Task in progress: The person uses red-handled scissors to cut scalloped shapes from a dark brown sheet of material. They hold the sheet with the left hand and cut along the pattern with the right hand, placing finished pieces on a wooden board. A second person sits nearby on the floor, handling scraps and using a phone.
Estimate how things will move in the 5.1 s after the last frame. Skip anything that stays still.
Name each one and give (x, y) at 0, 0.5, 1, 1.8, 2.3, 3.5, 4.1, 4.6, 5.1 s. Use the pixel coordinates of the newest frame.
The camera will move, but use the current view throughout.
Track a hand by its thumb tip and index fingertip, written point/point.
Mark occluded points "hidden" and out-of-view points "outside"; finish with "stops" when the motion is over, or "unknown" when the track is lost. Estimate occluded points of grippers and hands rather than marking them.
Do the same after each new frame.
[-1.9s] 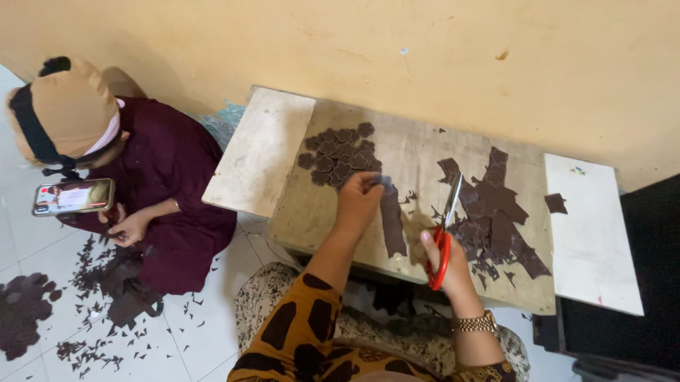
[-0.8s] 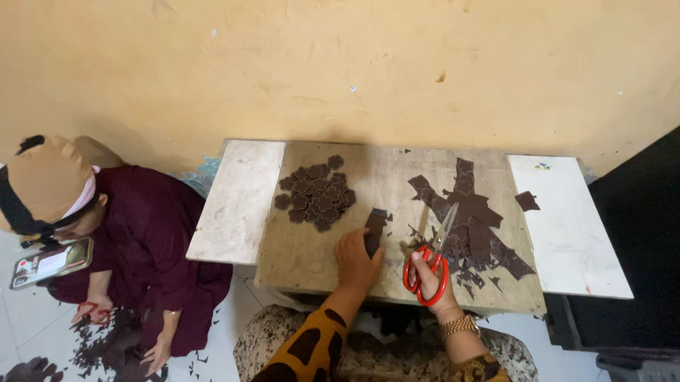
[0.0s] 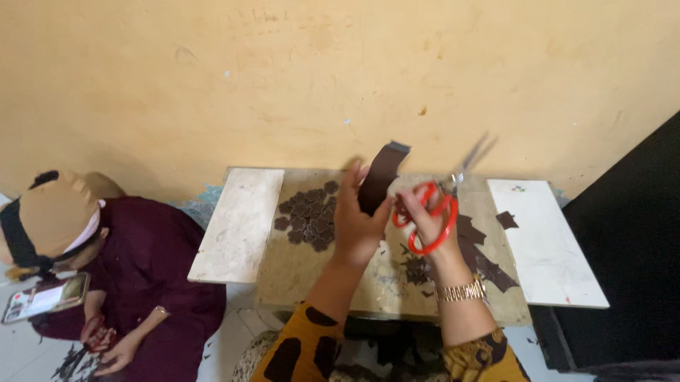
red-handled scissors: (446, 191) (426, 179) (446, 195) (437, 223) (474, 217) (433, 227) (404, 237) (423, 229) (424, 228)
dark brown strip with flower outlines: (379, 181) (376, 188) (374, 174) (370, 156) (406, 216) (358, 186) (348, 189) (374, 199) (373, 199)
left hand: (391, 199)/(357, 164) (376, 192)/(382, 174) (379, 191)/(388, 185) (390, 184)/(397, 176) (389, 190)/(392, 169) (382, 189)/(384, 188) (373, 184)/(372, 181) (402, 193)/(402, 198) (402, 191)/(405, 194)
right hand: (405, 193)/(415, 202) (388, 191)/(400, 191) (405, 204)/(418, 205) (419, 222)/(408, 236) (423, 226)/(438, 225) (404, 231)/(409, 242) (387, 253)/(403, 261) (419, 240)/(400, 238) (423, 242)/(402, 245)

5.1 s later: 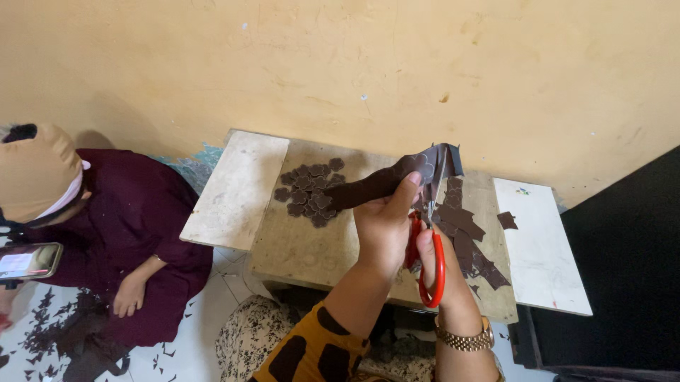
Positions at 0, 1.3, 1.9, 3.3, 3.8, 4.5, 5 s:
red-handled scissors: (428, 218) (426, 228) (427, 230) (431, 237) (434, 237) (436, 231) (429, 232)
dark brown strip with flower outlines: (387, 181) (381, 167) (390, 169) (395, 154) (393, 163) (392, 190) (379, 166)
left hand: (413, 178)/(415, 181) (403, 174)/(405, 175) (419, 187)/(417, 177) (416, 190)/(416, 181) (420, 195)/(421, 187) (430, 199)/(430, 199) (410, 188)/(412, 180)
right hand: (426, 232)/(402, 233) (418, 234)/(407, 255) (428, 235)/(410, 249) (430, 247)/(411, 253) (436, 253)/(413, 255) (436, 238)/(415, 252) (426, 240)/(415, 259)

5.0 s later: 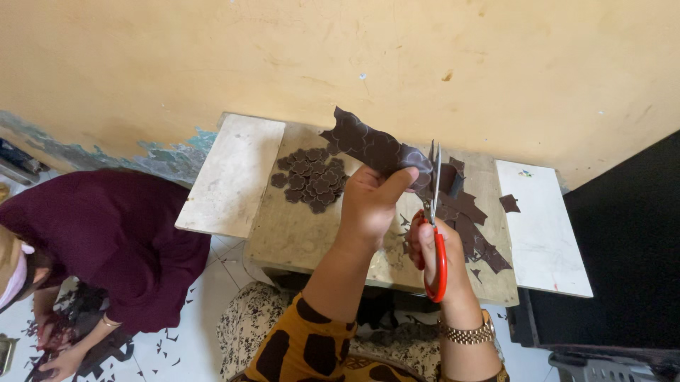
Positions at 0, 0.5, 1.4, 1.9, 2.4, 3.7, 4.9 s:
dark brown strip with flower outlines: (378, 150) (385, 137) (379, 138) (418, 132) (410, 128) (436, 138) (445, 137)
left hand: (410, 173)/(413, 163) (411, 172)/(417, 163) (407, 168)/(412, 163) (408, 172)/(410, 166) (397, 166)/(403, 161) (411, 175)/(414, 171) (419, 175)/(421, 172)
right hand: (427, 225)/(415, 244) (432, 229)/(412, 240) (426, 227)/(415, 246) (402, 223)/(416, 231) (396, 234)/(404, 227) (430, 238)/(402, 229) (433, 239)/(409, 243)

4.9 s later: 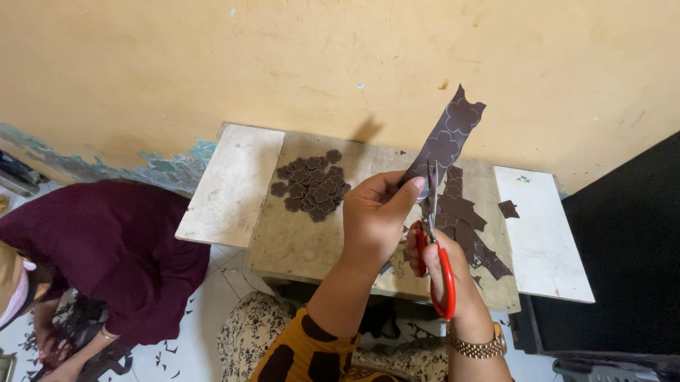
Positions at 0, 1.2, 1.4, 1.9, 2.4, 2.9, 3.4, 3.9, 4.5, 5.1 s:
dark brown strip with flower outlines: (443, 144) (400, 157) (399, 154) (410, 147) (418, 149) (435, 142) (451, 146) (448, 150) (458, 161) (451, 174)
left hand: (418, 182)/(420, 180) (426, 197)/(427, 189) (423, 195)/(422, 188) (417, 190)/(421, 184) (421, 192)/(424, 189) (417, 180)/(418, 171) (427, 187)/(428, 196) (420, 188)/(421, 194) (418, 188)/(416, 196) (412, 185)/(413, 187)
right hand: (433, 246)/(409, 250) (441, 244)/(414, 246) (438, 242)/(414, 252) (431, 239)/(417, 253) (439, 243)/(417, 252) (428, 236)/(415, 250) (439, 240)/(414, 244) (432, 242)/(416, 253) (433, 242)/(411, 250) (424, 246)/(418, 263)

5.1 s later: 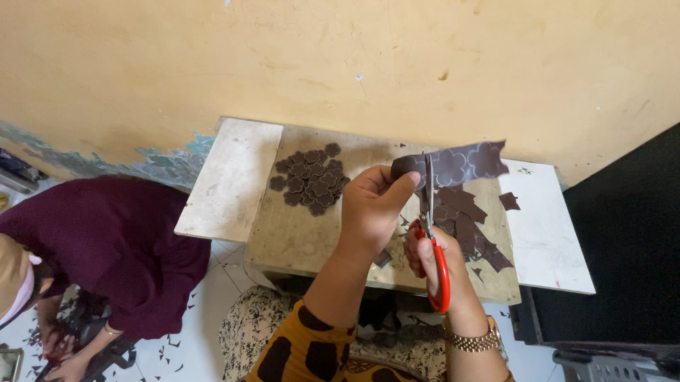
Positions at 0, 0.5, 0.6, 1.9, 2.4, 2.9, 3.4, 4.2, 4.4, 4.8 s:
dark brown strip with flower outlines: (452, 167) (466, 181) (465, 181) (469, 168) (464, 161) (460, 156) (465, 167) (458, 182) (462, 184) (471, 186)
left hand: (412, 178)/(412, 180) (421, 175)/(417, 187) (424, 175)/(418, 188) (423, 188)/(421, 184) (423, 189)/(421, 187) (423, 186)/(420, 187) (418, 184)/(417, 185) (407, 186)/(407, 184) (410, 182)/(409, 181) (424, 183)/(424, 186)
right hand: (424, 239)/(418, 257) (433, 239)/(409, 241) (437, 240)/(409, 240) (445, 243)/(416, 257) (443, 240)/(417, 253) (433, 235)/(418, 247) (432, 241)/(412, 248) (426, 248)/(418, 260) (424, 245)/(420, 261) (432, 237)/(411, 238)

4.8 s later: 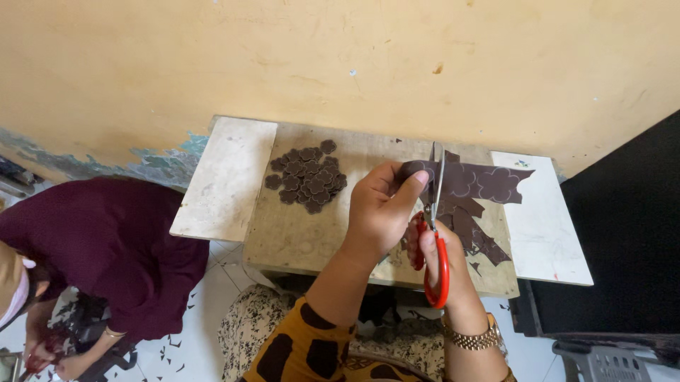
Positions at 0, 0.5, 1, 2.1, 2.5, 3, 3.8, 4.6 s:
dark brown strip with flower outlines: (467, 180) (468, 192) (471, 192) (459, 223) stops
left hand: (420, 178)/(420, 182) (418, 177)/(419, 180) (426, 178)/(425, 176) (420, 185)/(418, 185) (417, 183)/(413, 185) (426, 184)/(418, 188) (415, 183)/(405, 186) (415, 185)/(403, 186)
right hand: (429, 233)/(408, 234) (430, 232)/(418, 248) (434, 225)/(414, 239) (429, 234)/(408, 234) (429, 234)/(409, 238) (433, 234)/(411, 237) (427, 241)/(410, 242) (427, 240)/(409, 242)

